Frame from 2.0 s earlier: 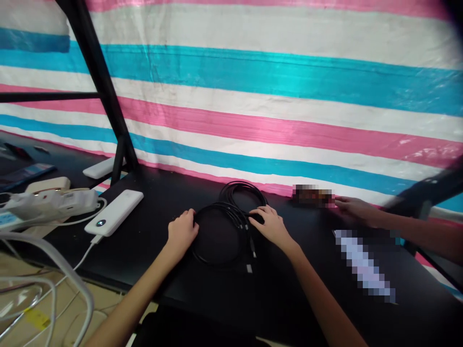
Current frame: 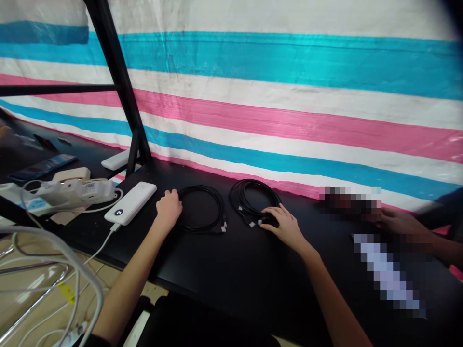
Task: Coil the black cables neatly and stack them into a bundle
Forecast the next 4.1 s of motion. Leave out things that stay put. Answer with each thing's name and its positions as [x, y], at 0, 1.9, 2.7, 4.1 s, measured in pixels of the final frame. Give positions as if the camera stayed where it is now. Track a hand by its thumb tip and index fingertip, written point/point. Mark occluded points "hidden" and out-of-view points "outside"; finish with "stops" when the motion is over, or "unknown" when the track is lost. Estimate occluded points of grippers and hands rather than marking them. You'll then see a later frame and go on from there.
black HDMI cable: [200, 209] [191, 188] stops
right hand: [262, 223]/[262, 214] [273, 210]/[281, 203] [276, 215]/[282, 207] [254, 226]/[251, 215]

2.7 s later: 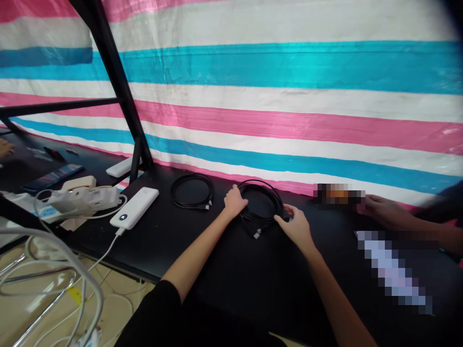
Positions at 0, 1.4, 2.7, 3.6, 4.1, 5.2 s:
black HDMI cable: [192, 192] [192, 193] [235, 224] [254, 224] [242, 215] [223, 212]
left hand: [246, 197]/[240, 192] [213, 205]/[207, 203] [205, 207]/[200, 202] [210, 209]/[213, 224] [196, 209]/[189, 231] [123, 172]/[135, 189]
right hand: [276, 214]/[282, 206] [255, 226]/[251, 215] [257, 216]/[247, 217] [313, 213]/[300, 216] [352, 213]/[334, 212] unknown

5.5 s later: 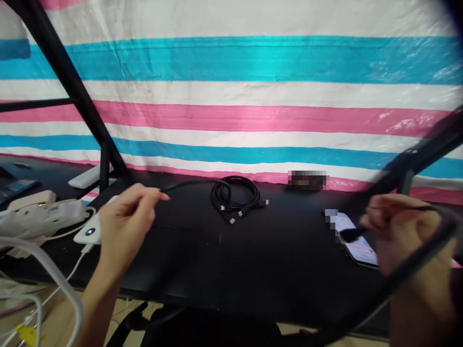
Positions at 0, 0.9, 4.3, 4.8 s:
black HDMI cable: [231, 217] [230, 240] [239, 228] [246, 223]
left hand: [159, 192]/[166, 200] [218, 210]/[222, 218] [166, 203]/[168, 204] [137, 190]/[141, 185]
right hand: [362, 202]/[358, 196] [288, 236]/[262, 232] unknown

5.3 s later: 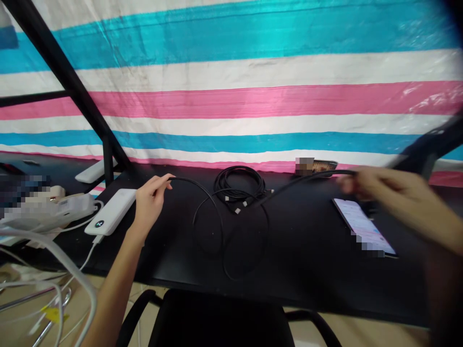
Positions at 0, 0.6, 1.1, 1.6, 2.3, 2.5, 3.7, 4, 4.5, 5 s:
black HDMI cable: [235, 227] [224, 216] [246, 208] [246, 221] [240, 195] [244, 204] [260, 253] [267, 251] [261, 223] [258, 203]
left hand: [166, 181]/[175, 176] [164, 179]/[168, 173] [142, 191]/[140, 193] [245, 193]/[230, 173] [205, 184]/[197, 210] [210, 192]/[210, 206] [240, 228]/[214, 261] [234, 221]/[202, 252] [225, 203]/[196, 230] [219, 196]/[210, 220]
right hand: [346, 170]/[340, 188] [260, 198]/[269, 209] [328, 169]/[327, 185] [251, 219]/[253, 215] [277, 182]/[276, 202] [270, 191]/[274, 210] [267, 241]/[259, 240] [285, 237]/[280, 241] [306, 196]/[288, 197] [298, 187]/[292, 200]

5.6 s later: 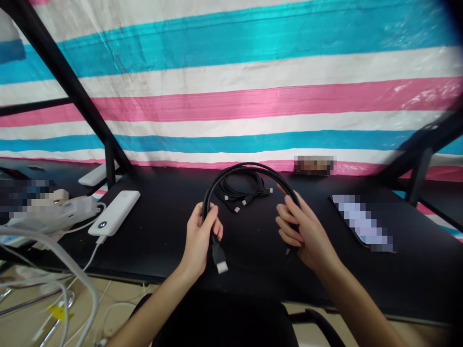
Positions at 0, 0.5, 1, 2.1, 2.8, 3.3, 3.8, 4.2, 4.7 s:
black HDMI cable: [250, 210] [252, 246] [251, 256] hidden hidden hidden [216, 232] [238, 217] [263, 240]
left hand: [218, 204]/[214, 211] [227, 213]/[231, 198] [241, 219]/[238, 235] unknown
right hand: [282, 196]/[275, 188] [269, 223]/[265, 190] [261, 222]/[245, 216] [385, 236]/[381, 225] [390, 244]/[382, 235] [401, 249]/[389, 245] [323, 229]/[314, 215] [260, 208]/[258, 205] [283, 214]/[258, 210]

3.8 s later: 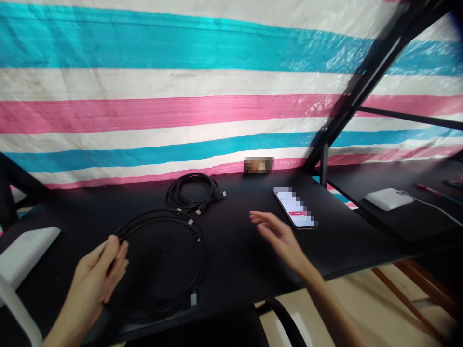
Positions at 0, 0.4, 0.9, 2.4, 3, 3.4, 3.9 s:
black HDMI cable: [153, 260] [176, 237] [185, 266] [184, 196] [189, 187] [196, 190] [193, 191]
left hand: [130, 238]/[120, 260] [137, 219]/[127, 249] [137, 241]/[148, 287] [160, 212]/[159, 225] [168, 202]/[166, 194] [177, 197]/[174, 196] [158, 198]/[157, 195]
right hand: [259, 227]/[253, 214] [194, 222]/[198, 218] [193, 236]/[177, 233] [208, 193]/[221, 210] [203, 189]/[205, 193] [207, 195]/[210, 190] [218, 187]/[219, 183]

